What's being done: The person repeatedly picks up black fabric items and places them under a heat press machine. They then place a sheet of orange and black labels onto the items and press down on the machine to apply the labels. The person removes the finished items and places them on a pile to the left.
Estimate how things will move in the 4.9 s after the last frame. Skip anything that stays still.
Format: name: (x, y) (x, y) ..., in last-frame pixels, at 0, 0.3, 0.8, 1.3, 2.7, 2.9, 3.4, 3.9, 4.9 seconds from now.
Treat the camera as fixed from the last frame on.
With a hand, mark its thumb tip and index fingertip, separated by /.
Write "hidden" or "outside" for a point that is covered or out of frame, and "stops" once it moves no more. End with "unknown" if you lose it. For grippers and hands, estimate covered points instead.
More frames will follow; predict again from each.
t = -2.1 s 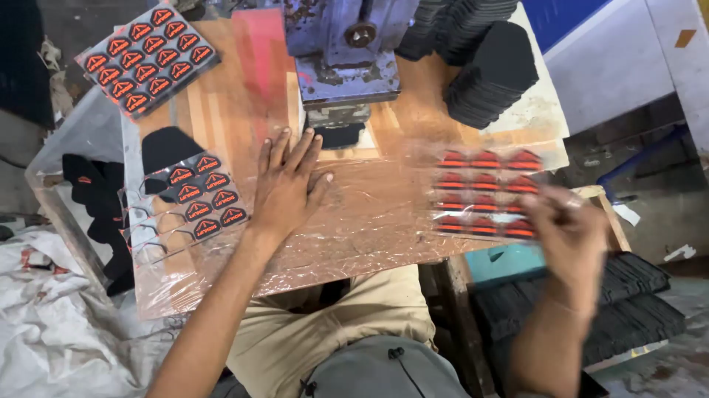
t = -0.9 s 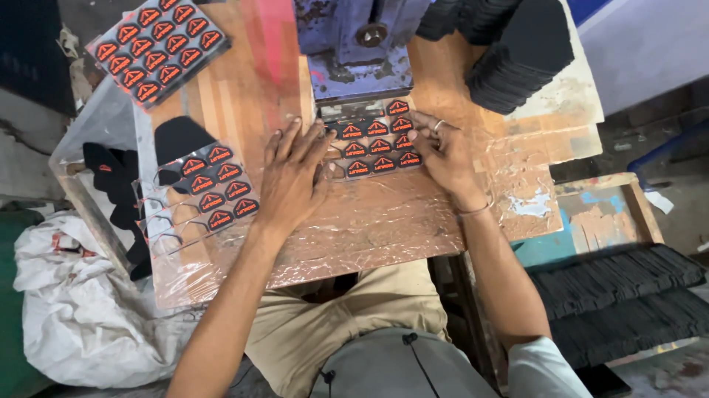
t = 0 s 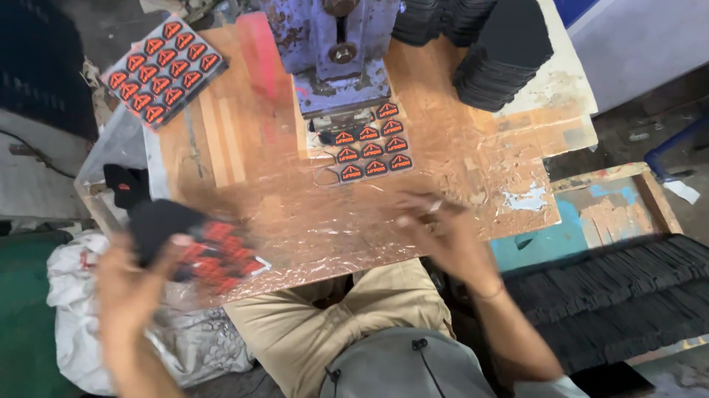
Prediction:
clear sheet of orange and black labels: (360, 145) (360, 145) (360, 145) (360, 145) (222, 216) (197, 200) stops
clear sheet of orange and black labels: (205, 260) (337, 230) (414, 251) (422, 190) (470, 179) (470, 179) (470, 179) (521, 189) (335, 126)
black fabric piece: (164, 230) (300, 198) (281, 214) (112, 191) hidden hidden hidden hidden hidden
black fabric piece: (341, 134) (341, 134) (341, 134) (341, 134) (186, 176) (175, 158) stops
black fabric piece: hidden hidden hidden hidden (356, 191) (341, 134) (339, 126) stops
left hand: (187, 238)/(176, 218) (313, 187)/(315, 178) (283, 209)/(259, 174) (165, 187)/(115, 166) (195, 212)/(169, 178) (272, 151)/(239, 112) (337, 172)/(322, 132) stops
right hand: (400, 221)/(399, 199) (339, 192)/(339, 186) (448, 209)/(439, 207) (472, 151)/(471, 141) (376, 263)/(378, 210) (354, 197)/(361, 146) (353, 171)/(356, 135) (540, 186)/(558, 180) (371, 130)/(376, 108)

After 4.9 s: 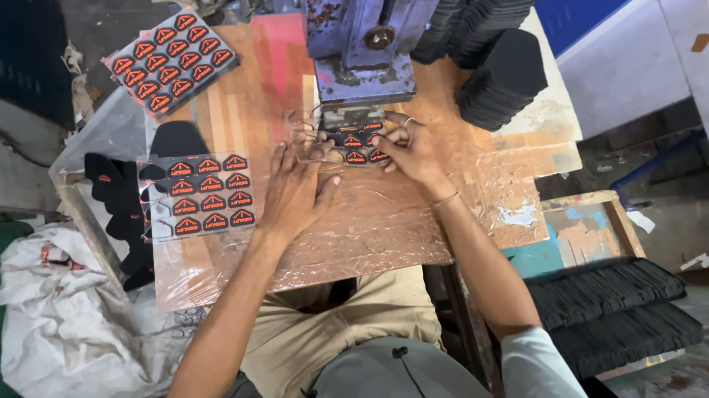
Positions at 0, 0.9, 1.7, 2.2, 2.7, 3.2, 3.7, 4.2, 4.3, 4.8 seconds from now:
clear sheet of orange and black labels: (198, 197) (198, 197) (331, 254) (323, 325) (434, 181) (477, 197) (482, 194) stops
clear sheet of orange and black labels: (341, 135) (340, 137) (336, 129) (336, 129) (336, 129) (347, 137) (338, 131) (220, 207) (205, 204) (199, 201)
black fabric piece: (179, 151) (179, 151) (301, 217) (313, 191) (137, 222) hidden hidden hidden hidden hidden
black fabric piece: (351, 134) (351, 134) (351, 134) (351, 134) (351, 134) (351, 134) (343, 127) (201, 179) (188, 176) (192, 168)
black fabric piece: hidden hidden hidden hidden hidden (510, 61) (509, 53) (364, 186) (362, 177) (346, 133)
left hand: (336, 179)/(326, 141) (337, 180)/(332, 143) (309, 227)/(302, 212) (317, 188)/(307, 183) (127, 212)/(99, 209) (340, 137)/(303, 63) (346, 126)/(331, 82) (215, 216)/(194, 180) (195, 209)/(143, 147) (342, 176)/(330, 136)
right hand: (374, 142)/(379, 121) (377, 141)/(385, 115) (361, 225)/(354, 211) (352, 315)/(334, 309) (479, 164)/(483, 154) (508, 168)/(516, 153) (516, 92)/(523, 69) (385, 257)/(384, 220) (370, 250)/(376, 202) (359, 180)/(364, 141)

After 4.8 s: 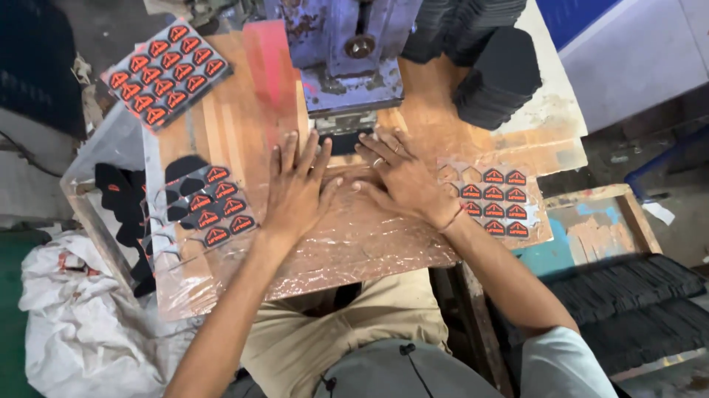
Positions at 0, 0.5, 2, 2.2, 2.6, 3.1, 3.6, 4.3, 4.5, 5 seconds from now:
clear sheet of orange and black labels: (484, 200) (484, 200) (360, 136) (361, 135) (358, 130) (358, 130) (358, 130) (358, 130) (358, 130) (373, 135)
clear sheet of orange and black labels: (194, 216) (194, 216) (194, 216) (194, 216) (194, 216) (297, 249) (339, 220) (433, 177) (425, 178) (471, 183)
black fabric piece: (189, 184) (189, 184) (189, 184) (189, 184) (189, 184) (273, 232) (319, 203) (135, 206) hidden hidden
left hand: (340, 183)/(327, 143) (340, 185)/(325, 146) (328, 179)/(327, 147) (329, 181)/(328, 147) (270, 184)/(243, 142) (293, 249)/(280, 239) (313, 176)/(313, 189) (158, 203)/(140, 189) (195, 173)/(165, 150) (362, 135)/(343, 94)
right hand: (357, 187)/(361, 147) (358, 178)/(359, 151) (390, 138)/(392, 114) (392, 136)/(393, 113) (426, 170)/(433, 137) (363, 240)/(361, 203) (354, 223)/(349, 216) (474, 164)/(475, 151) (466, 164)/(466, 152) (537, 139)/(571, 107)

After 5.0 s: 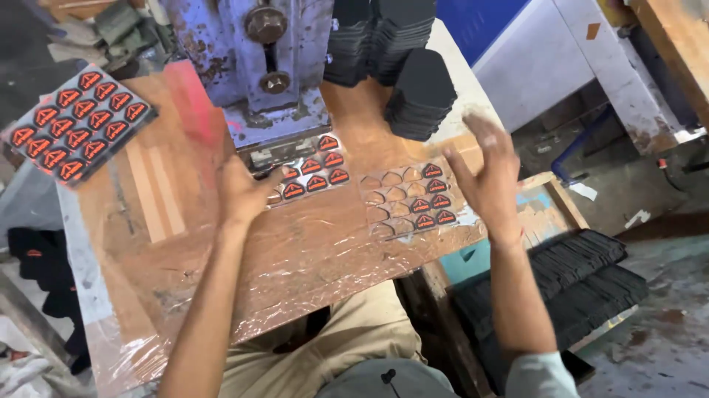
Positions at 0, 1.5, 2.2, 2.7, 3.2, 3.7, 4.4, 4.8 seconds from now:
clear sheet of orange and black labels: (301, 166) (125, 273) (125, 273) (125, 273) (125, 273) (125, 273) (125, 273) (111, 308)
clear sheet of orange and black labels: (409, 200) (409, 200) (423, 189) (382, 224) (271, 172) (270, 161) stops
black fabric piece: (286, 169) (99, 248) (99, 248) (99, 248) (99, 248) (99, 248) (99, 248) (69, 288)
black fabric piece: (425, 77) (276, 172) stops
left hand: (291, 168)/(266, 131) (279, 217)/(263, 182) (283, 218)/(269, 183) (277, 215)/(262, 182) (279, 216)/(265, 180) (274, 214)/(260, 181) (269, 217)/(255, 183) (101, 316)/(62, 311)
right hand: (446, 149)/(466, 118) (297, 213)/(294, 179) (439, 195)/(464, 194) (410, 207)/(412, 202) (316, 170)/(312, 153) (313, 167)/(315, 143) (314, 171)/(314, 149) (368, 233)/(366, 218)

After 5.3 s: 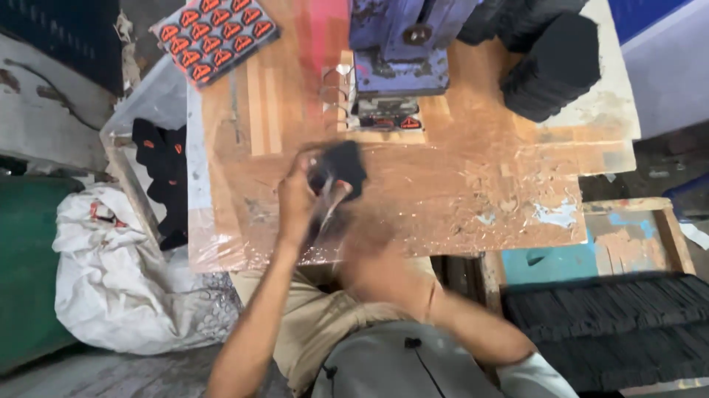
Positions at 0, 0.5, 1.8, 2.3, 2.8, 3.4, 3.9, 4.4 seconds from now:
clear sheet of orange and black labels: (328, 212) (345, 228) (519, 194) (519, 194) (519, 194) (519, 194) (566, 209) (397, 153)
clear sheet of orange and black labels: (370, 105) (370, 105) (385, 110) (343, 185) (226, 167) stops
black fabric piece: (379, 121) (379, 121) (391, 120) (350, 175) (226, 154) stops
black fabric piece: hidden hidden (579, 61) (565, 65) (393, 168) (385, 124) stops
left hand: (347, 183)/(321, 152) (275, 214)/(318, 147) (372, 137)/(370, 108) (324, 220)/(334, 186) (309, 188)/(281, 137) (379, 170)/(366, 123) (381, 170)/(368, 126) (362, 169)/(366, 123)
right hand: (355, 249)/(349, 237) (382, 245)/(364, 232) (586, 168)/(619, 148) (567, 102)/(576, 77) (398, 236)/(406, 190) (392, 171)/(399, 135) (583, 225)/(596, 227) (436, 157)/(427, 139)

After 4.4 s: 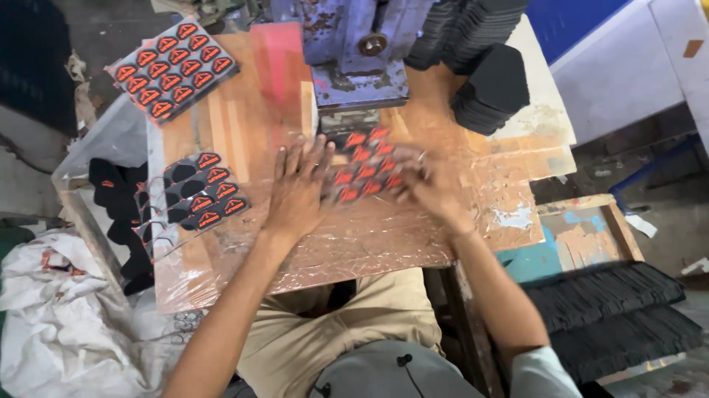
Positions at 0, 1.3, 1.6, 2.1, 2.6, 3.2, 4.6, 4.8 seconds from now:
clear sheet of orange and black labels: (363, 169) (361, 129) stops
clear sheet of orange and black labels: (188, 201) (188, 201) (161, 213) (321, 214) (369, 340) (422, 176) (466, 183) (466, 183)
black fabric piece: (188, 187) (188, 187) (149, 202) (323, 198) (331, 201) (119, 196) hidden hidden
black fabric piece: hidden hidden hidden hidden hidden (497, 69) (360, 199) (350, 142)
left hand: (331, 188)/(330, 143) (334, 185)/(322, 145) (171, 224)/(147, 190) (310, 202)/(279, 155) (341, 181)/(327, 196) (150, 189)/(124, 166) (215, 195)/(126, 159) (327, 175)/(297, 129)
right hand: (401, 169)/(391, 153) (406, 134)/(404, 116) (448, 195)/(445, 181) (356, 197)/(350, 187) (390, 316)/(383, 317) (458, 171)/(463, 158) (368, 273)/(378, 221) (353, 199)/(365, 149)

